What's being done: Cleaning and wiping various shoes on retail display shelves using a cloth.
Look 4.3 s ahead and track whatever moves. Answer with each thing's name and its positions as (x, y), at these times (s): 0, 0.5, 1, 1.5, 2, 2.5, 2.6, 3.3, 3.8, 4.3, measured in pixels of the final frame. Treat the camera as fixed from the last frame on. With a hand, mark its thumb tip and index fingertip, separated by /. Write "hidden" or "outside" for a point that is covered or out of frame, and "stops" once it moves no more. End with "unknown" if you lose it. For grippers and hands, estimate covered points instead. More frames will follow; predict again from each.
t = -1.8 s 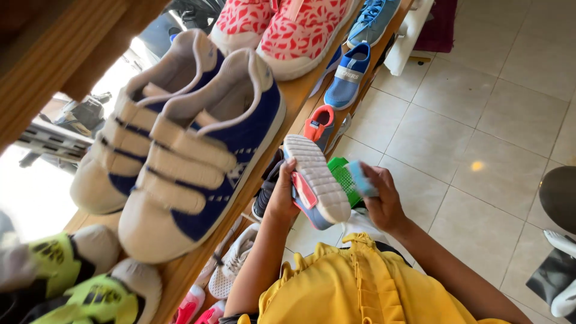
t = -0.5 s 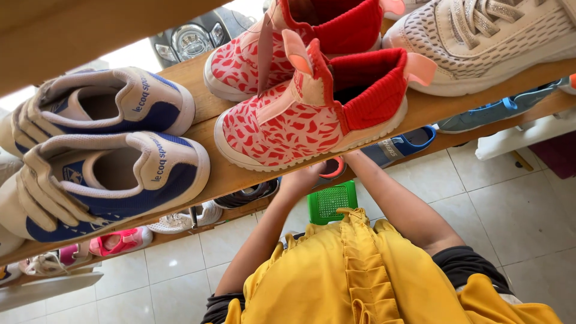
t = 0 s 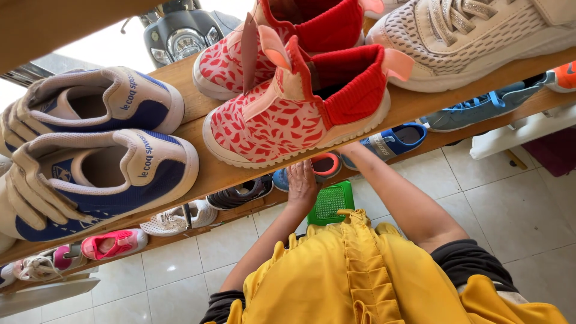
teal and pink cleaning sponge cloth: hidden hidden (403, 150) (438, 227) (376, 297) (362, 322) (417, 300) (528, 290) (566, 284) (466, 307)
blue slip-on shoe with gray strap: (389, 144) (389, 144) (388, 158) (356, 218) (321, 283) (376, 304) (393, 316) outside outside (433, 286)
left hand: (323, 179)/(306, 154) (324, 185)/(303, 158) (338, 194)/(314, 166) (326, 222)/(328, 207) (292, 284)/(301, 274) (334, 298)/(341, 288) (350, 302)/(354, 288) outside (401, 310)/(398, 295) (395, 293)/(406, 287)
right hand: (320, 130)/(324, 109) (352, 140)/(358, 120) (394, 161)/(413, 146) (394, 233)/(422, 218) (362, 303)/(378, 286) (417, 302)/(429, 292) (453, 296)/(470, 285) (517, 298)/(515, 279) (553, 287)/(554, 264) (461, 323)/(457, 301)

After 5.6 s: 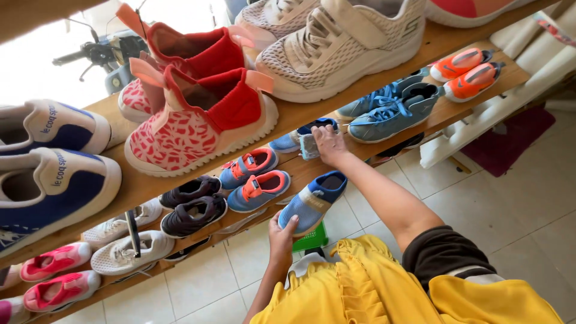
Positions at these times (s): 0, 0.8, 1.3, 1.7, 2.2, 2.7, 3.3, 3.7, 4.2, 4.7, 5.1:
teal and pink cleaning sponge cloth: (310, 146) (424, 149) (413, 158) (401, 171) (371, 237) (391, 234) (454, 285) outside outside outside outside
blue slip-on shoe with gray strap: (312, 202) (323, 160) stops
blue slip-on shoe with gray strap: (299, 137) (396, 134) (384, 148) (372, 160) (337, 209) (384, 291) outside outside outside (269, 315) (254, 316)
left hand: (295, 218)/(285, 212) (302, 171)/(285, 171) (276, 193)/(266, 200) (257, 200)/(248, 202) (338, 216)/(328, 197) (379, 284)/(374, 254) (372, 322)/(403, 323) outside (286, 304)/(309, 306) (259, 303)/(285, 289) (247, 307)/(260, 284)
right hand: (322, 145)/(314, 130) (409, 157)/(426, 136) (404, 171)/(413, 150) (388, 180)/(400, 161) (356, 242)/(356, 226) (386, 251)/(382, 228) (454, 283)/(433, 263) outside outside outside outside

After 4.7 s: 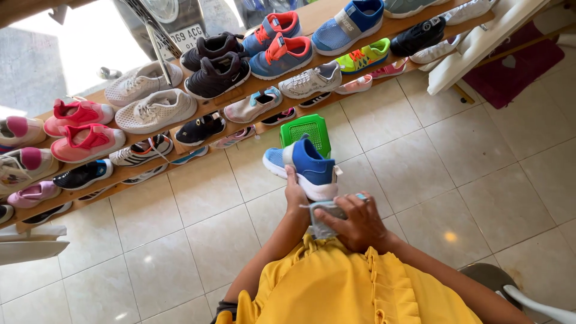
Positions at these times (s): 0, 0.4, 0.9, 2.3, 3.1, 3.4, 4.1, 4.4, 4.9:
teal and pink cleaning sponge cloth: (325, 217) (326, 204) (374, 171) (386, 155) (395, 122) (418, 89) (419, 62) (441, 29) outside
blue slip-on shoe with gray strap: (301, 167) (291, 158) (313, 160) (354, 191) (346, 84) (349, 11) (328, 33) (330, 6) (330, 6)
left hand: (289, 165)/(312, 159) (282, 158)/(290, 148) (291, 157)/(322, 149) (349, 196)/(355, 167) (343, 82)/(336, 77) outside (305, 21)/(300, 26) (352, 41)/(323, 26) (329, 63)/(317, 33)
right hand: (331, 218)/(318, 204) (330, 209)/(316, 195) (366, 182)/(365, 166) (386, 164)/(385, 139) (400, 136)/(392, 113) (425, 102)/(422, 77) (430, 71)/(423, 50) (439, 45)/(444, 13) outside

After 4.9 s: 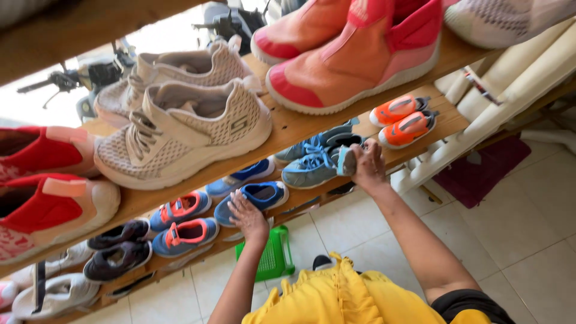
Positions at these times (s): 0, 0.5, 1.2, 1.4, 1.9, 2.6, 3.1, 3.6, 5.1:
teal and pink cleaning sponge cloth: (347, 160) (364, 206) outside outside outside outside outside outside outside
light blue high-top sneaker: (320, 164) (339, 203) (295, 314) outside outside outside outside outside outside
left hand: (255, 211)/(236, 190) (297, 228)/(264, 212) (282, 323)/(282, 287) outside/(287, 320) outside outside outside/(299, 317) outside/(278, 310) outside
right hand: (350, 165)/(351, 142) (362, 210)/(367, 203) outside/(354, 322) outside outside outside outside outside outside

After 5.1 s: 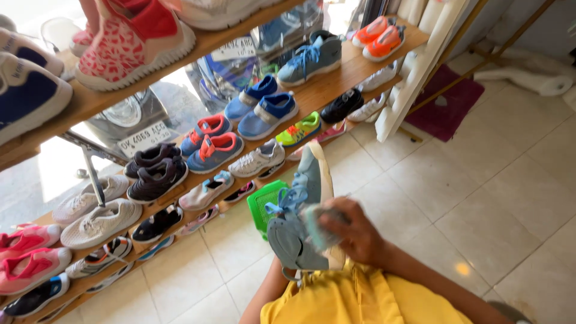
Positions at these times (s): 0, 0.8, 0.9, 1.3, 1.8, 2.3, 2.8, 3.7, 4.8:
teal and pink cleaning sponge cloth: (322, 226) (363, 107) (358, 93) (380, 127) (336, 74) (329, 73) (418, 60) (441, 87) (361, 171)
light blue high-top sneaker: (303, 212) (345, 144) (356, 131) (343, 105) (347, 113) (334, 108) (326, 107) (332, 83) (332, 83)
light blue high-top sneaker: (310, 61) (310, 61) (310, 61) (310, 61) (310, 61) (317, 72) (391, 49) (399, 86) (382, 210)
left hand: (291, 220)/(311, 211) (341, 146)/(353, 140) (345, 135)/(359, 129) (330, 117)/(344, 107) (326, 129)/(334, 122) (326, 122)/(327, 120) (323, 112)/(322, 117) (352, 107)/(358, 109) (369, 218)/(363, 202)
right hand: (334, 236)/(321, 218) (367, 114)/(365, 90) (364, 102)/(363, 79) (381, 123)/(376, 104) (344, 84)/(338, 58) (335, 68)/(332, 61) (413, 57)/(422, 51) (422, 96)/(434, 81) (370, 193)/(358, 173)

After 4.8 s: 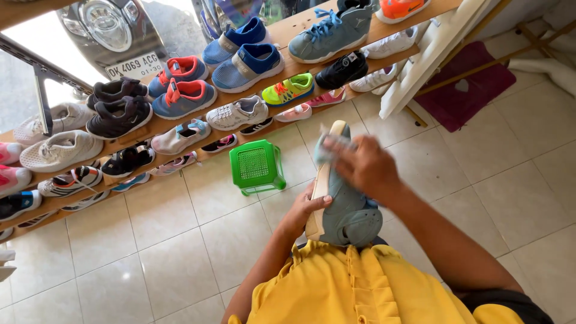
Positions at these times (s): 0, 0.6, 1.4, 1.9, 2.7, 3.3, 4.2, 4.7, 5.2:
teal and pink cleaning sponge cloth: (329, 148) (424, 161) (411, 190) (367, 206) (400, 197) (438, 176) (449, 156) (401, 143) (375, 164)
light blue high-top sneaker: (344, 193) (372, 168) (366, 162) (342, 165) (341, 174) (395, 189) (416, 210) (385, 189) (325, 155)
left hand: (328, 199)/(330, 181) (354, 170)/(380, 163) (345, 171)/(372, 159) (326, 174)/(340, 164) (322, 179)/(344, 165) (365, 186)/(369, 170) (402, 220)/(397, 189) (372, 204)/(369, 174) (309, 157)/(318, 145)
right hand: (334, 174)/(325, 150) (425, 159)/(406, 150) (420, 217)/(415, 186) (382, 205)/(376, 174) (398, 206)/(377, 201) (427, 186)/(413, 166) (447, 176)/(438, 156) (412, 158)/(401, 137) (380, 171)/(372, 153)

